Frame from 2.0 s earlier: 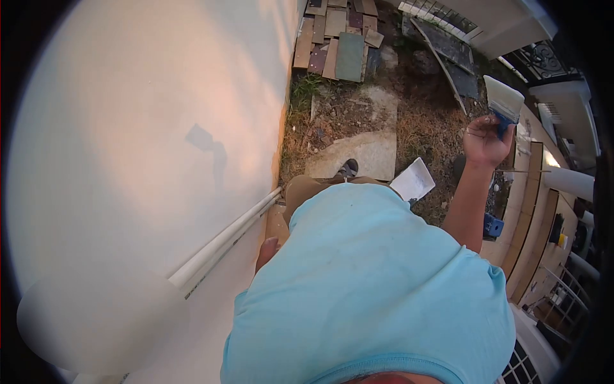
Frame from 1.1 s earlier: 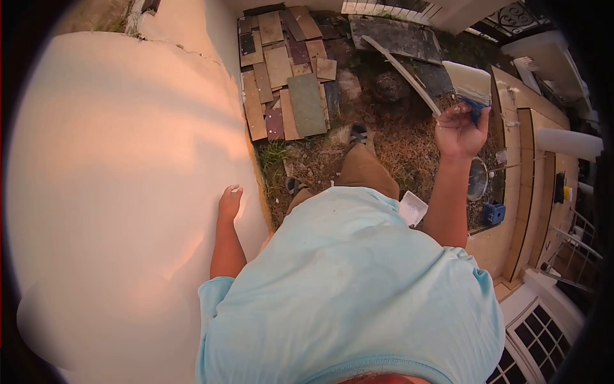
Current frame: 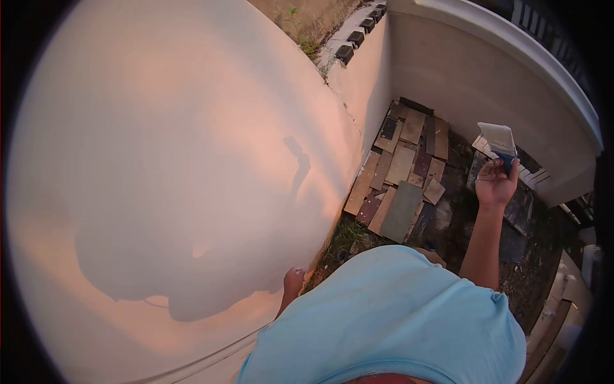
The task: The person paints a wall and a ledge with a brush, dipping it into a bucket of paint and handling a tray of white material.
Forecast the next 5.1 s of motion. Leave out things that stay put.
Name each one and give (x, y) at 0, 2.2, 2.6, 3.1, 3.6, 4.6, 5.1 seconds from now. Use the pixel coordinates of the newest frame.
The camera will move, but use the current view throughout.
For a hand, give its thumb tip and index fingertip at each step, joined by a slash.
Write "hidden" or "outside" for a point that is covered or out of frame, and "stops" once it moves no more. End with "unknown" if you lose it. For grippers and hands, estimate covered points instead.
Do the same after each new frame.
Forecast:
blue-handled paintbrush: (503, 151) hidden (461, 124) (497, 162) (535, 207) (548, 282) (538, 271)

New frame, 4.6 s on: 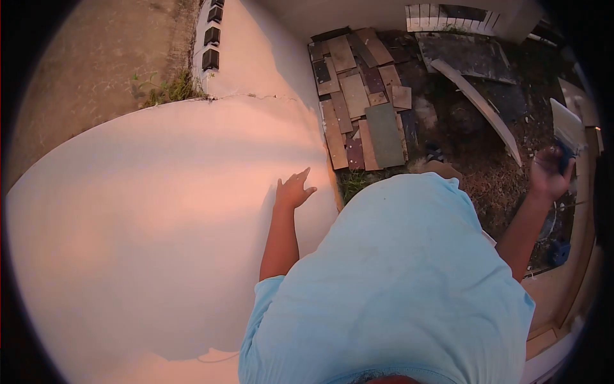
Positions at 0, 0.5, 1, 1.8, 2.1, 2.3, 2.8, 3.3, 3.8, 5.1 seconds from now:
blue-handled paintbrush: (568, 141) (549, 141) (440, 4) (371, 28) (359, 33) (355, 29) (403, 9) (459, 2) (527, 67) outside
left hand: (313, 185)/(307, 167) (287, 173)/(276, 166) (135, 127)/(114, 123) (156, 116)/(131, 98) (157, 120)/(132, 100) (160, 117)/(134, 95) (158, 111)/(132, 94) (155, 101)/(122, 97) (158, 105)/(127, 105) unknown
right hand: (572, 162)/(566, 148) (560, 165)/(553, 148) (457, 8)/(444, 3) (387, 19)/(376, 21) (377, 25)/(366, 27) (374, 19)/(364, 23) (423, 4)/(412, 6) (487, 13)/(472, 8) (548, 91)/(538, 80) outside

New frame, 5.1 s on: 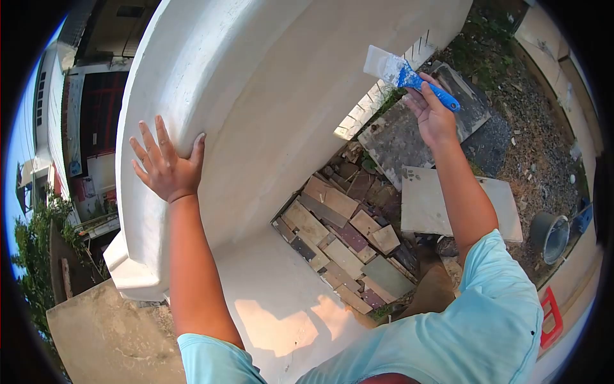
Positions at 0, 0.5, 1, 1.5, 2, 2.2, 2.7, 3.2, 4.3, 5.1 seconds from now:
blue-handled paintbrush: (405, 75) (314, 87) (325, 65) (345, 45) (337, 45) (310, 67) (296, 110) (288, 108) (506, 266) hidden
left hand: (200, 136)/(158, 116) (201, 134)/(164, 116) (201, 134)/(164, 117) (201, 134)/(165, 116) (202, 135)/(165, 116) (202, 135)/(166, 116) (202, 135)/(166, 116) (201, 135)/(167, 116) (393, 307)/(384, 288) (423, 369)/(423, 364)
right hand: (423, 84)/(416, 76) (334, 94)/(331, 86) (342, 78)/(339, 73) (356, 63)/(356, 58) (345, 66)/(344, 60) (322, 91)/(318, 86) (311, 130)/(304, 128) (302, 132)/(296, 129) (502, 267)/(504, 263) (476, 306)/(476, 300)

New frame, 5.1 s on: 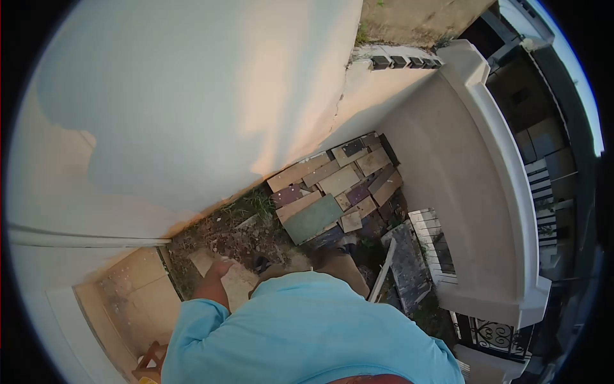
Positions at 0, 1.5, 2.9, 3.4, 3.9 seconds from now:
blue-handled paintbrush: hidden (324, 238) (92, 301) (97, 364) outside
left hand: (232, 262)/(227, 259) (254, 358)/(254, 359) (202, 365)/(210, 363) (219, 364)/(227, 362) (198, 359)/(209, 356)
right hand: (380, 302)/(382, 300) (317, 245)/(321, 240) (88, 303)/(90, 298) (87, 363)/(89, 358) outside

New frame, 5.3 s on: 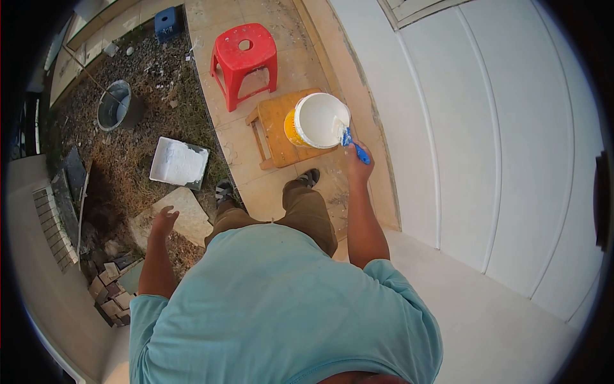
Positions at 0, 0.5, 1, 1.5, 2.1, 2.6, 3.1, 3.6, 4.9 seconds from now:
blue-handled paintbrush: (346, 137) (330, 148) (342, 150) (403, 151) (259, 133) (85, 211) (46, 293) (57, 296) (51, 313)
left hand: (178, 212)/(171, 206) (190, 203)/(184, 194) (184, 213)/(178, 205) (168, 238)/(162, 233) (146, 363)/(131, 357) outside outside outside unknown
right hand: (352, 146)/(354, 141) (333, 168)/(326, 158) (356, 154)/(355, 150) (416, 159)/(408, 151) (279, 128)/(270, 124) (79, 208)/(76, 207) (41, 287)/(43, 291) (52, 293)/(54, 294) (46, 307)/(49, 310)

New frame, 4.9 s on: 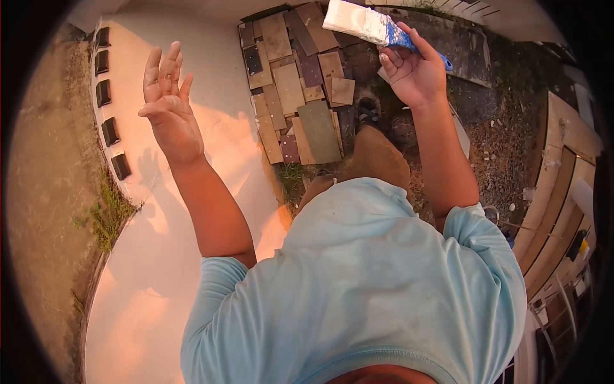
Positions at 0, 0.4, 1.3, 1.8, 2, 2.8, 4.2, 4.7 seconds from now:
blue-handled paintbrush: (387, 31) (448, 13) outside outside outside outside outside outside
left hand: (132, 112)/(156, 55) (81, 162)/(94, 115) (108, 99)/(119, 65) outside outside unknown
right hand: (418, 35)/(400, 26) (471, 25)/(455, 12) outside outside outside outside outside outside

